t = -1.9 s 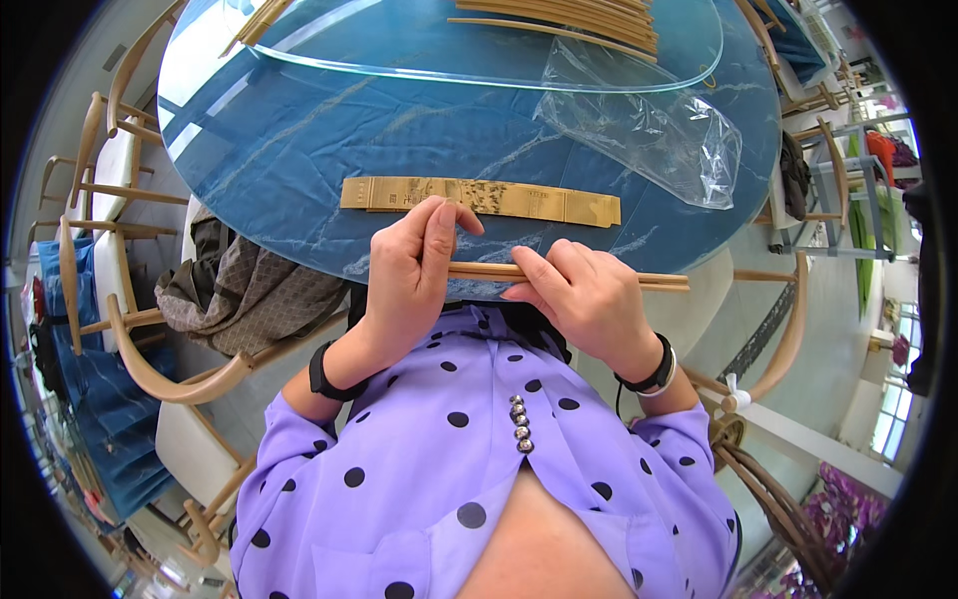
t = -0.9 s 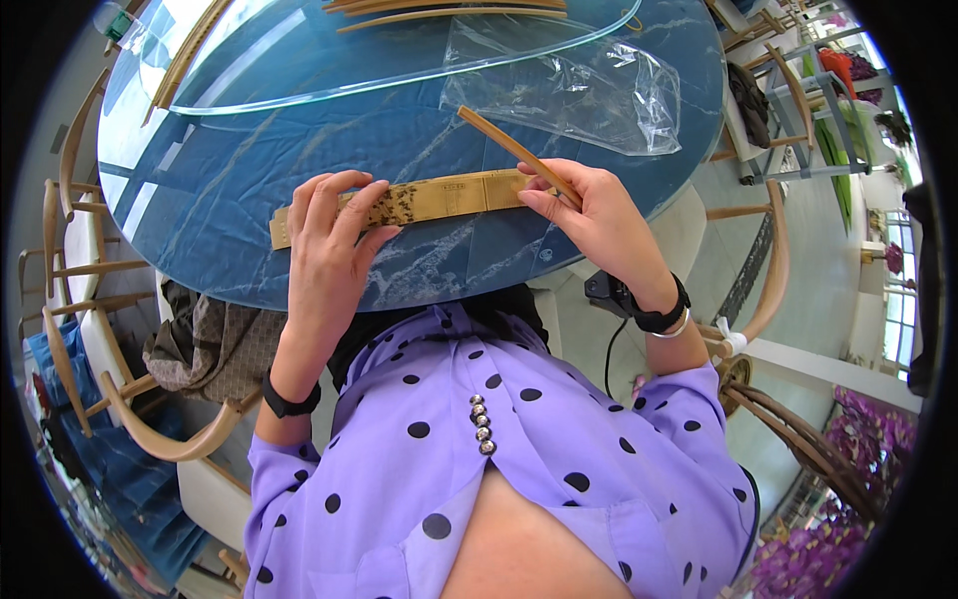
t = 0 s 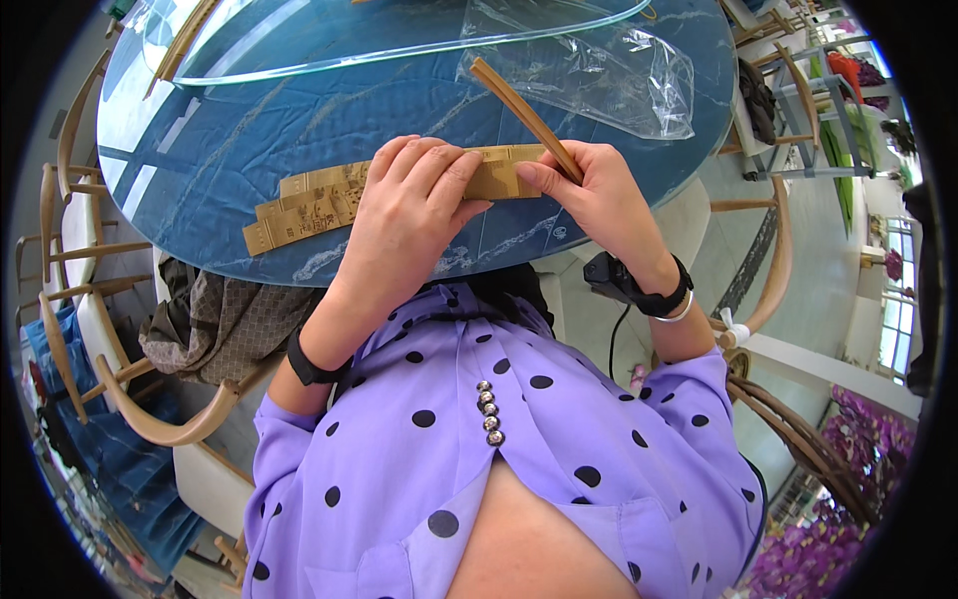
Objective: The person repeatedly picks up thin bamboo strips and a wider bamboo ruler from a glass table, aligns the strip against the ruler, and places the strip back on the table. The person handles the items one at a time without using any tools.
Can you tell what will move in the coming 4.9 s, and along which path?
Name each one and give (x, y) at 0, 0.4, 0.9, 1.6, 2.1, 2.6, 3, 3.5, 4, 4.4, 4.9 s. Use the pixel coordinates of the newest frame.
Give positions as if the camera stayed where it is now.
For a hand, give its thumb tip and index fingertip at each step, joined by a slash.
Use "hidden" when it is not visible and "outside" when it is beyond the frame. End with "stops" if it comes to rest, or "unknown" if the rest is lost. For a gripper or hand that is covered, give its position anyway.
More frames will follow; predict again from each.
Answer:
pair of wooden chopsticks: (560, 154) (560, 166) (555, 171) (543, 179) (550, 182) (608, 202) (605, 204) (595, 205) (525, 209) (516, 210) (452, 197)
gold paper chopstick sleeve: (392, 195) (379, 189) (381, 192) (376, 207) (380, 202) (359, 196) (358, 196) (357, 180) (317, 154) (333, 143) (232, 167)
left hand: (478, 205)/(478, 157) (481, 209)/(485, 156) (483, 233)/(505, 174) (498, 238)/(498, 192) (495, 242)/(500, 199) (469, 217)/(463, 177) (471, 220)/(461, 178) (478, 222)/(467, 163) (396, 172)/(431, 190) (413, 179)/(440, 187) (260, 170)/(298, 164)
right hand: (517, 171)/(535, 181) (518, 175)/(523, 168) (516, 209)/(510, 204) (505, 219)/(508, 215) (510, 223)/(519, 206) (573, 217)/(617, 197) (571, 220)/(609, 186) (557, 222)/(588, 189) (492, 222)/(519, 191) (486, 225)/(511, 191) (536, 232)/(550, 194)

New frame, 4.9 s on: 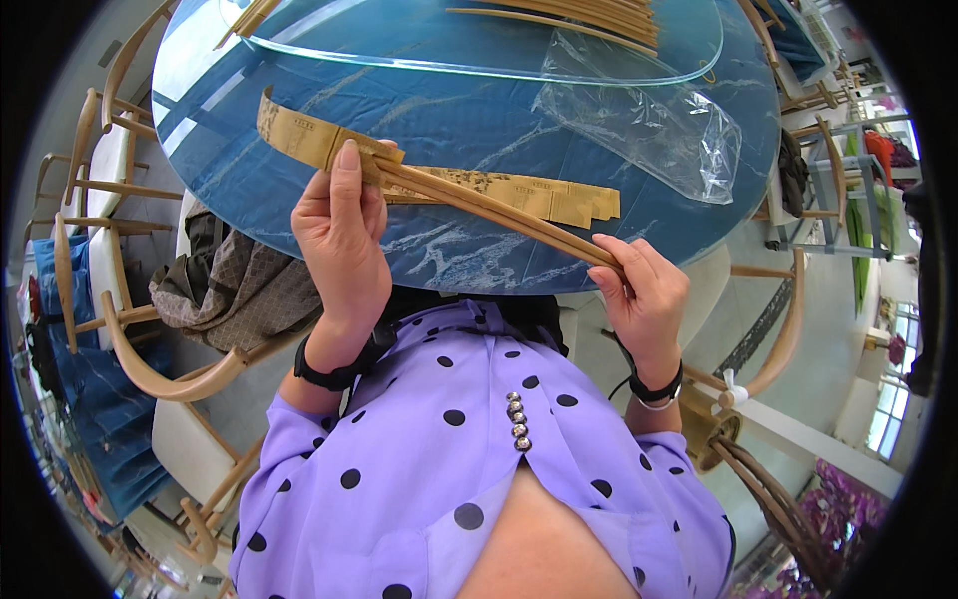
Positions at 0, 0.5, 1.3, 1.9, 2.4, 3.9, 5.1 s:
pair of wooden chopsticks: (509, 219) (513, 227) (530, 226) (531, 219) (533, 215) (577, 247) (600, 264)
gold paper chopstick sleeve: (311, 141) (320, 141) (353, 140) (367, 136) (351, 138) (381, 157) (408, 166)
left hand: (339, 151)/(376, 155) (339, 155)/(376, 152) (410, 158)/(450, 161) (403, 157)/(446, 159) (381, 149)/(421, 149) (404, 164)/(429, 187) (378, 155)/(405, 191)
right hand: (580, 266)/(599, 234) (611, 275)/(616, 266) (625, 284)/(626, 292) (622, 275)/(626, 286) (627, 263)/(630, 278) (622, 271)/(627, 284) (618, 272)/(625, 282)

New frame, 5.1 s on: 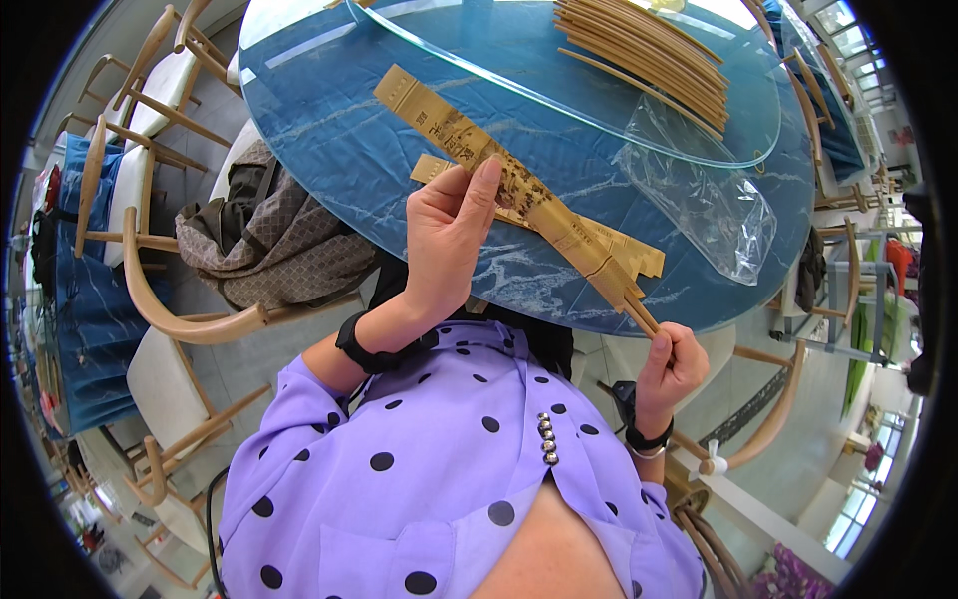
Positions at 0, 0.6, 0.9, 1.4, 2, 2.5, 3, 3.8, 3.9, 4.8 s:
gold paper chopstick sleeve: (512, 183) (517, 197) (523, 202) (521, 196) (532, 203) (540, 205) (521, 192) (511, 193) (513, 192) (484, 197)
left hand: (489, 163)/(500, 203) (490, 165)/(499, 207) (488, 169)/(512, 190) (483, 161)/(498, 193) (478, 156)/(496, 170) (489, 157)/(508, 177) (444, 133)/(467, 149) (440, 116)/(468, 135) (435, 111)/(460, 136) (428, 92)/(450, 112)
right hand: (654, 325)/(656, 336) (652, 323)/(652, 333) (653, 322)/(648, 324) (653, 311)/(644, 318) (677, 314)/(653, 332) (674, 308)/(649, 319) (655, 300)/(641, 322) (631, 312)/(616, 327) (621, 311)/(606, 325) (549, 353)/(562, 319)

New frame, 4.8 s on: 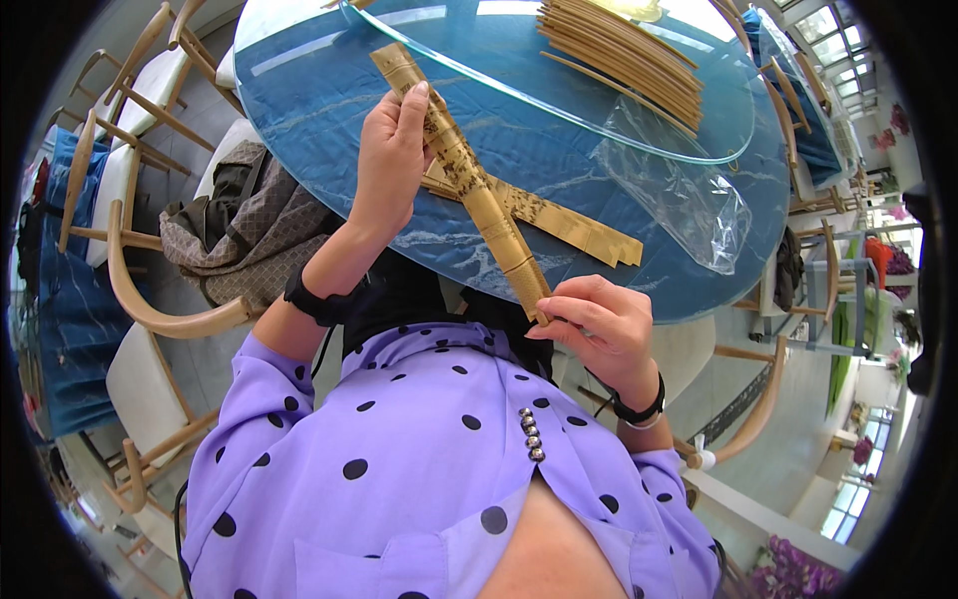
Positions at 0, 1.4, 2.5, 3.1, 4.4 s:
gold paper chopstick sleeve: (470, 183) (458, 188) (467, 175) (467, 188) outside
left hand: (420, 85)/(439, 105) (431, 91)/(449, 113) (441, 85)/(458, 107) (438, 96)/(458, 118) outside
right hand: (534, 335)/(546, 299) (512, 336)/(521, 314) (539, 320)/(524, 303) (543, 323)/(523, 305) (633, 189)/(643, 177)

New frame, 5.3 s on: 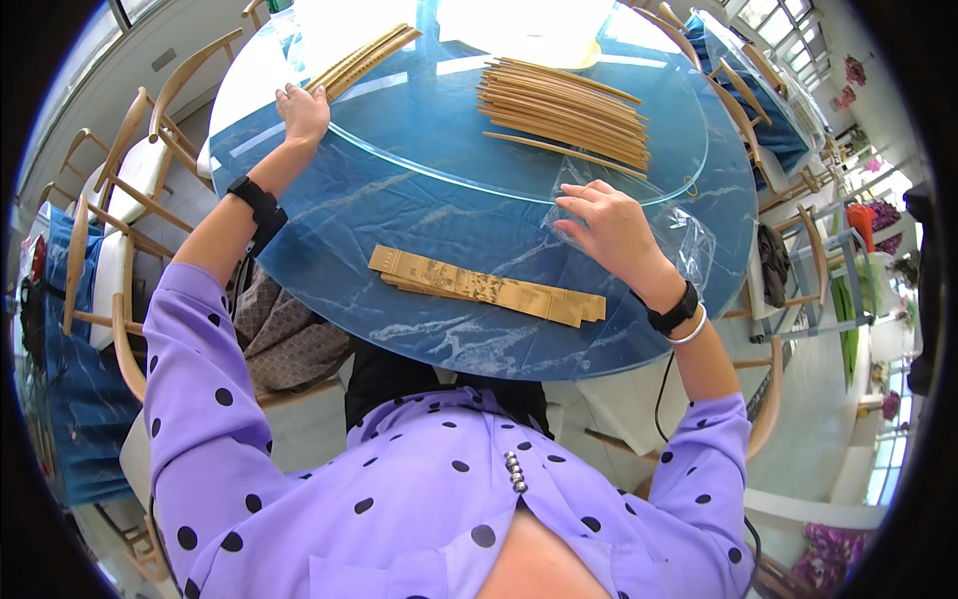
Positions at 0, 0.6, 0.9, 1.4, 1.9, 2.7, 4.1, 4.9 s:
gold paper chopstick sleeve: (359, 63) (360, 90) stops
gold paper chopstick sleeve: (474, 285) (474, 285) (474, 285) (474, 285) (502, 227) (496, 219) (442, 291) (449, 291)
pair of wooden chopsticks: (569, 151) (569, 151) (563, 150) (552, 157) (575, 164) (599, 322) (576, 322) (577, 318)
left hand: (323, 86)/(287, 85) (400, 275)/(392, 221) (415, 288)/(421, 249) (446, 290)/(453, 253) (483, 245)/(505, 219) (464, 194)/(458, 193) (517, 350)/(523, 308) (525, 346)/(537, 311)
right hand: (565, 226)/(565, 200) (572, 158)/(583, 143) (570, 151)/(582, 138) (572, 153)/(568, 146) (595, 171)/(604, 162) (603, 329)/(614, 325) (541, 337)/(532, 326) (536, 328)/(533, 323)

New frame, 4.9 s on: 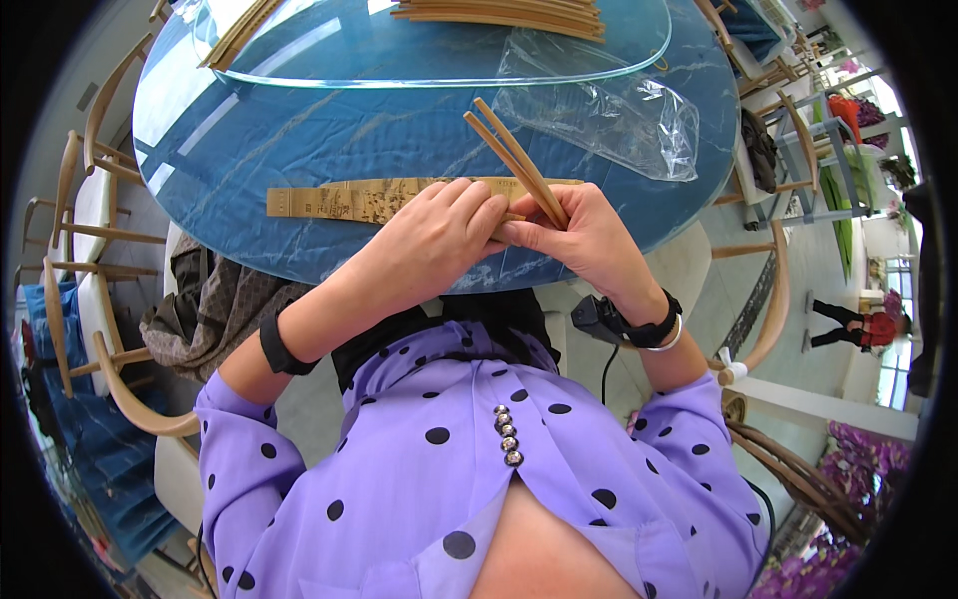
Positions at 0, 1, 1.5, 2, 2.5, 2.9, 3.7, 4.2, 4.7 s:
gold paper chopstick sleeve: (389, 205) (378, 209) (371, 206) (374, 211) (369, 212) (375, 208) (309, 185) (323, 182) (341, 183)
pair of wooden chopsticks: (545, 199) (595, 198) (616, 222) (612, 215) (613, 233) (607, 233) (512, 237) (522, 247) (514, 247)
left hand: (497, 252)/(502, 207) (482, 236)/(481, 187) (472, 229)/(472, 177) (480, 231)/(464, 191) (471, 241)/(463, 193) (480, 244)/(471, 200) (370, 181)/(412, 196) (388, 194)/(436, 194) (379, 196)/(420, 202)
right hand: (504, 226)/(499, 222) (556, 217)/(566, 208) (579, 233)/(607, 194) (573, 226)/(595, 194) (573, 246)/(594, 208) (562, 249)/(575, 204) (508, 255)/(516, 215) (524, 265)/(528, 228) (517, 264)/(522, 227)

